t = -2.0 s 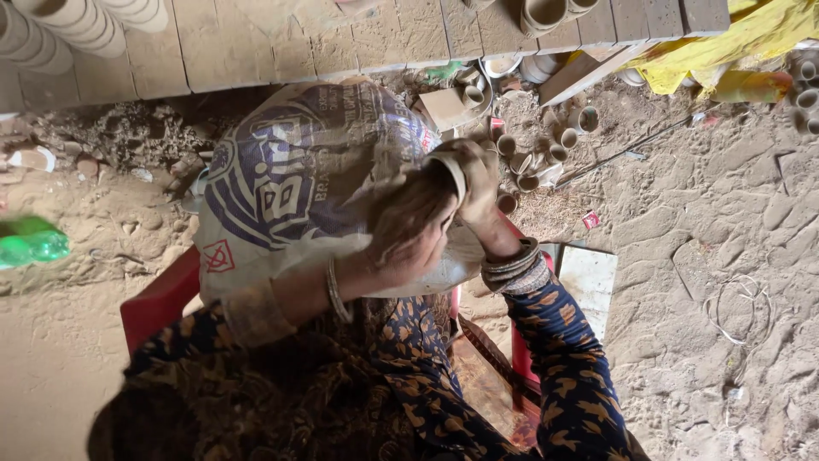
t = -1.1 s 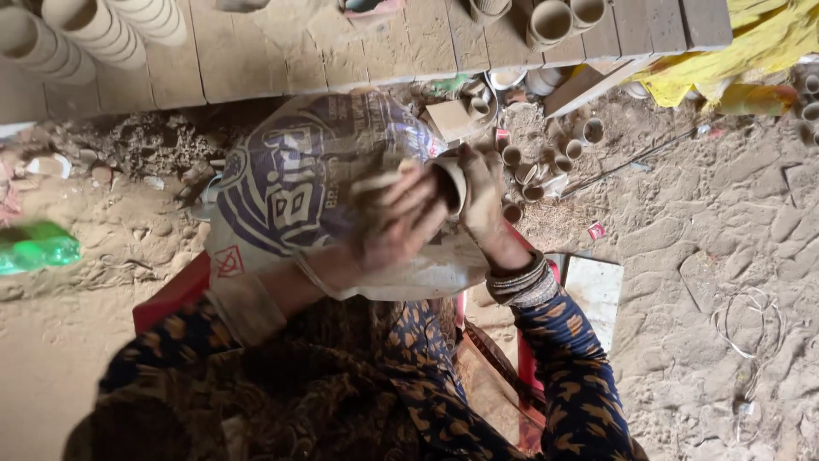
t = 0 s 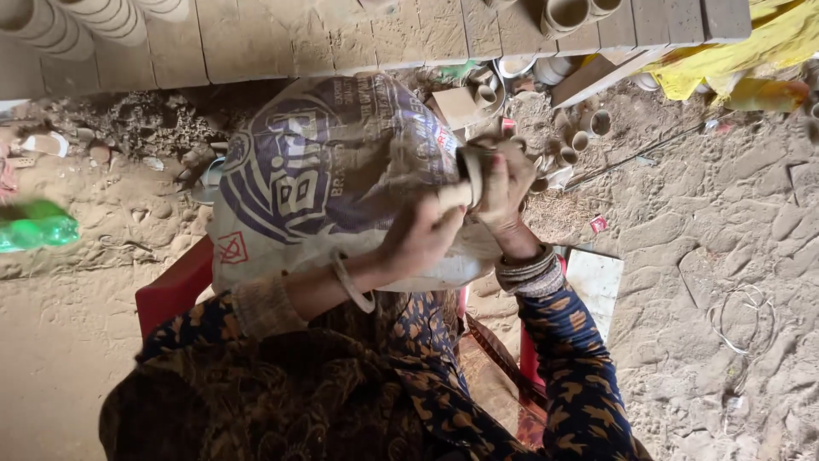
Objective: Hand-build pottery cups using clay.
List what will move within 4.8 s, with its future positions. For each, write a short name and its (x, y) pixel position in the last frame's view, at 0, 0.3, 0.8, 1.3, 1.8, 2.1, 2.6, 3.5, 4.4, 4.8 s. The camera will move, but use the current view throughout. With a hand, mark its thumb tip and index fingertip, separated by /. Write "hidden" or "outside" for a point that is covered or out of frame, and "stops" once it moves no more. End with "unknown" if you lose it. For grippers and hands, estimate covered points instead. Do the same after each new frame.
small ribbed clay cup: (479, 175) (454, 160) (459, 170) (462, 157) (472, 168) (461, 189) (475, 170) (475, 187) (465, 182) (477, 142)
beige sandpaper sheet: (452, 196) (435, 180) (386, 161) (443, 174) (454, 186) (448, 201) (453, 193) (449, 217) (394, 171) (445, 175)
left hand: (462, 207)/(467, 202) (457, 190)/(461, 181) (445, 190)/(456, 179) (467, 192)/(474, 182) (473, 206)/(475, 192) (451, 209)/(463, 198) (462, 209)/(473, 195) (467, 208)/(475, 194) (464, 220)/(469, 209) (446, 178)/(450, 166)
right hand: (467, 159)/(476, 138) (475, 146)/(452, 141) (451, 165)/(458, 144) (484, 144)/(458, 146) (472, 159)/(467, 143) (480, 155)/(448, 155) (492, 165)/(469, 143) (481, 163)/(459, 156) (448, 171)/(453, 155) (487, 140)/(475, 120)

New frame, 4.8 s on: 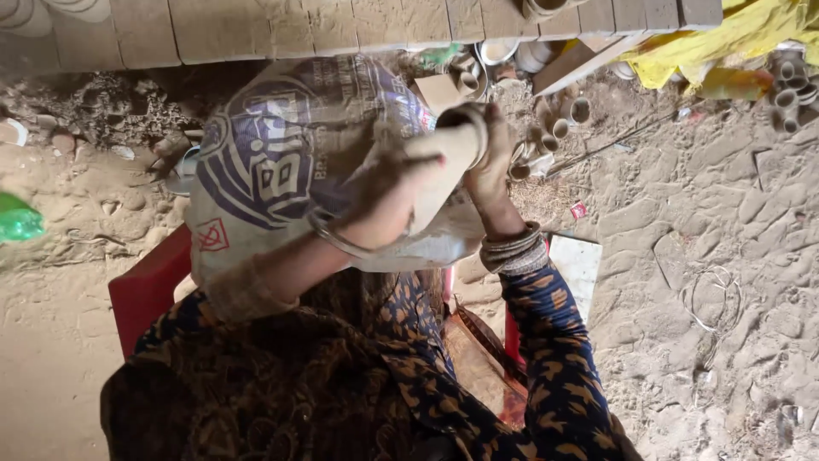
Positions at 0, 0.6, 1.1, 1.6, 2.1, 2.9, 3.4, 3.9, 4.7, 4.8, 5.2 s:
small ribbed clay cup: (466, 134) (412, 148) (452, 133) (464, 154) (465, 167) (455, 175) (447, 177) (446, 174) (461, 177) (463, 175) (454, 170)
beige sandpaper sheet: (435, 166) (394, 156) (358, 131) (371, 167) (377, 175) (403, 177) (427, 206) (392, 176) (410, 161) (405, 173) (393, 147)
left hand: (436, 169)/(440, 158) (361, 124)/(378, 115) (332, 120)/(355, 106) (366, 176)/(376, 146) (379, 176)/(386, 144) (426, 204)/(434, 174) (411, 207)/(416, 198) (417, 197)/(421, 187) (435, 187)/(447, 170) (440, 200)/(451, 186) (426, 185)/(430, 179)
right hand: (476, 132)/(463, 114) (409, 156)/(417, 142) (486, 127)/(468, 115) (510, 129)/(466, 122) (498, 136)/(459, 131) (477, 144)/(442, 149) (432, 167)/(435, 153) (430, 168)/(446, 147) (477, 151)/(455, 147) (456, 161)/(459, 147) (443, 152)/(449, 138)

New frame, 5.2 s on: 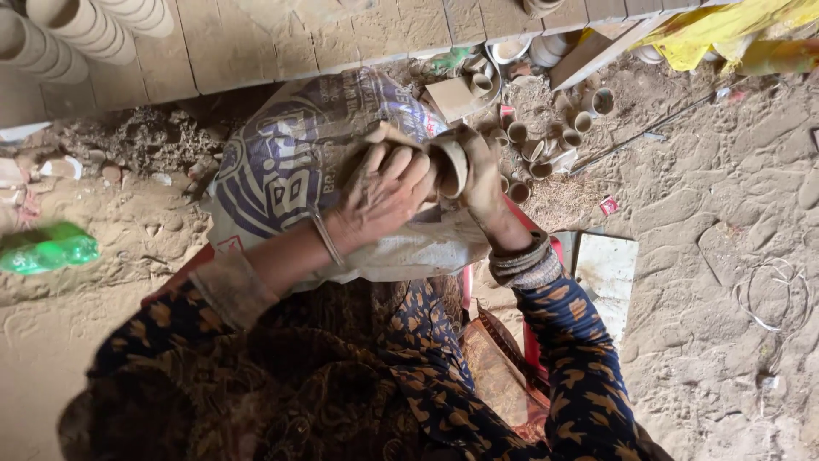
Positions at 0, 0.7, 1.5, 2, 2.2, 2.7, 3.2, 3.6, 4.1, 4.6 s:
small ribbed clay cup: (452, 166) (437, 136) (460, 162) (453, 167) (444, 171) (443, 172) (439, 168) (440, 165) (439, 169) (454, 165)
beige sandpaper sheet: (388, 147) (358, 152) (326, 160) (384, 159) (430, 202) (420, 199) (394, 173) (393, 173) (378, 149) (338, 172)
left hand: (424, 183)/(427, 177) (336, 132)/(352, 116) (319, 153)/(335, 138) (424, 195)/(434, 171) (425, 203)/(436, 189) (415, 206)/(428, 193) (418, 190)/(427, 177) (419, 187)/(425, 168) (413, 193)/(421, 178) (341, 186)/(352, 157)
right hand: (438, 149)/(445, 133) (423, 172)/(410, 149) (494, 124)/(453, 123) (480, 129)/(441, 138) (444, 149)/(434, 145) (428, 162)/(434, 146) (426, 157)/(431, 144) (438, 144)/(436, 137) (430, 151)/(433, 141) (459, 151)/(450, 132)

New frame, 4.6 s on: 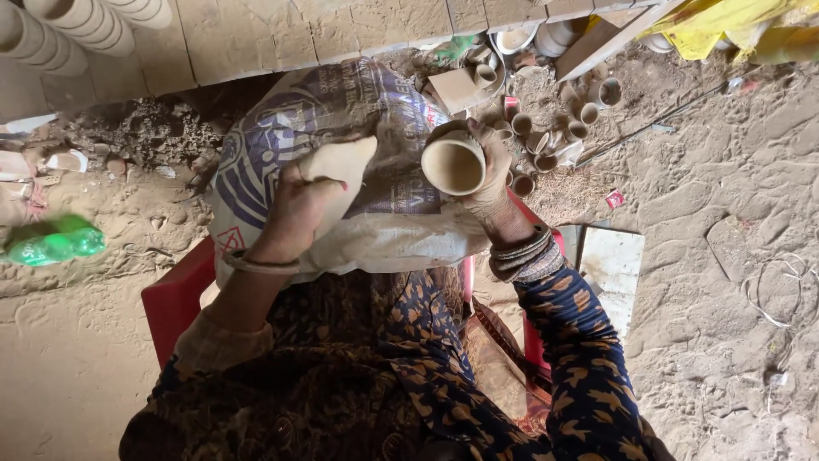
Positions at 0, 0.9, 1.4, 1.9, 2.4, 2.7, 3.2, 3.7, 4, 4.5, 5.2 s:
small ribbed clay cup: (454, 164) (472, 169) (446, 155) (402, 162) (457, 165) (455, 167) (450, 173) (454, 176) (453, 174) (455, 179) (452, 173)
beige sandpaper sheet: (338, 173) (366, 191) (349, 168) (368, 169) (334, 172) (346, 179) (410, 181) (411, 186) (417, 188) (411, 192) (438, 208)
left hand: (342, 187)/(351, 157) (369, 197)/(381, 160) (347, 177)/(353, 140) (335, 144)/(361, 113) (298, 152)/(323, 125) (342, 190)/(347, 163) (441, 210)/(450, 188) (441, 220)/(451, 195) (446, 217)/(458, 195) (447, 207)/(454, 192) (439, 216)/(455, 193)
right hand: (459, 149)/(450, 131) (496, 147)/(438, 165) (451, 138)/(437, 131) (418, 185)/(435, 145) (496, 120)/(443, 133) (488, 122)/(437, 138) (472, 137)/(440, 144) (445, 153)/(446, 143) (442, 160)/(442, 143) (448, 159)/(442, 152) (440, 159)/(447, 142)

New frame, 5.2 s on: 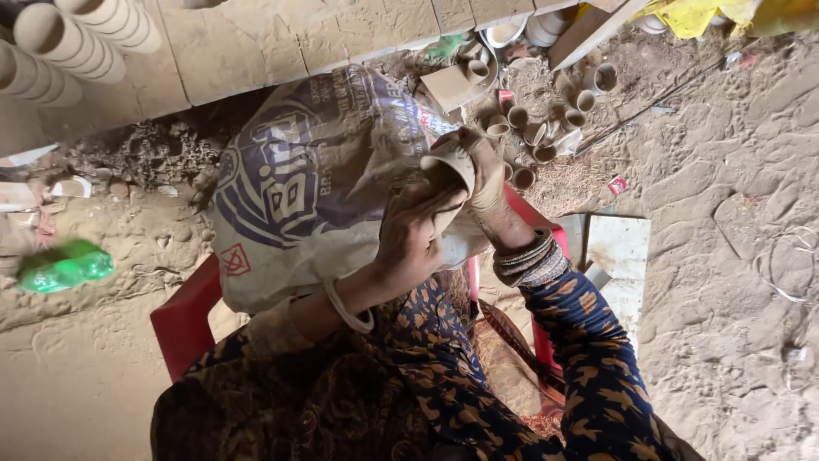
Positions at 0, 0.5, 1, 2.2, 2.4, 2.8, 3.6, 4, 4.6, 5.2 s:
small ribbed clay cup: (450, 172) (469, 165) (439, 156) (450, 169) (453, 163) (455, 164) (486, 155) (444, 140) (474, 113) (621, 15)
beige sandpaper sheet: (438, 207) (349, 182) (395, 206) (422, 210) (394, 164) (396, 166) (331, 201) (361, 179) (339, 171) (325, 172)
left hand: (439, 216)/(454, 193) (361, 200)/(372, 165) (395, 206)/(399, 166) (451, 195)/(454, 191) (446, 196)/(450, 183) (450, 188)/(448, 185) (324, 190)/(326, 151) (358, 168)/(365, 130) (323, 151)/(334, 121) (314, 175)/(309, 155)
right hand: (439, 157)/(445, 140) (502, 131)/(468, 128) (488, 131)/(447, 129) (443, 165)/(454, 139) (445, 156)/(456, 135) (445, 146)/(456, 135) (514, 128)/(455, 140) (485, 116)/(437, 109) (487, 125)/(458, 128) (638, 34)/(615, 32)

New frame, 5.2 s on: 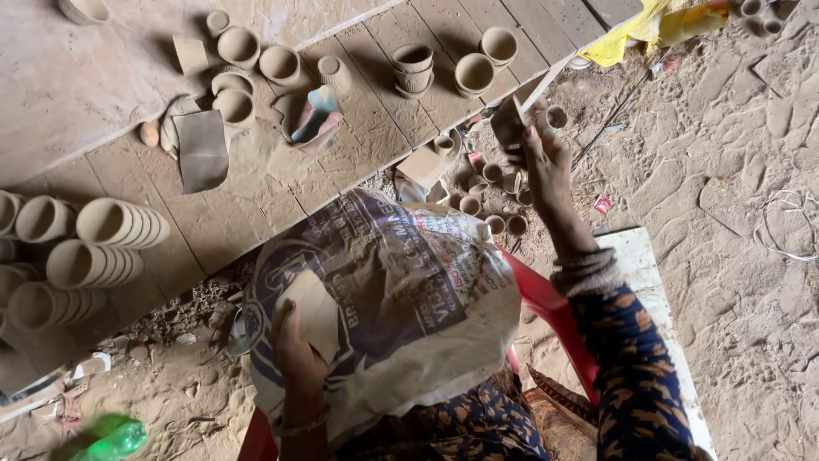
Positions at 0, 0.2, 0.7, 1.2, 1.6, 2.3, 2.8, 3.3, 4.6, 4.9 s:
small ribbed clay cup: (511, 124) (501, 83) (458, 84) stops
beige sandpaper sheet: (311, 314) (311, 324) (308, 325) (85, 166) (165, 199) (295, 269) (257, 311) (227, 327) (332, 248) (356, 271)
small ribbed clay cup: (333, 72) (333, 72) (333, 72) (333, 72) (333, 72) (333, 72) (333, 72) (332, 87) (379, 233) (371, 244)
left hand: (301, 320)/(292, 303) (311, 333)/(290, 315) (307, 337)/(287, 319) (32, 201)/(20, 151) (155, 160)/(178, 143) (292, 260)/(301, 244) (249, 308)/(260, 295) (224, 325)/(221, 300) (327, 245)/(314, 204) (341, 234)/(352, 207)
right hand: (530, 130)/(514, 129) (500, 99)/(503, 92) (468, 104)/(489, 76) (413, 228)/(425, 260) (456, 238)/(443, 235) (415, 278)/(406, 265) (342, 172)/(346, 146) (343, 99)/(332, 77) (411, 206)/(376, 216) (396, 216)/(375, 236)

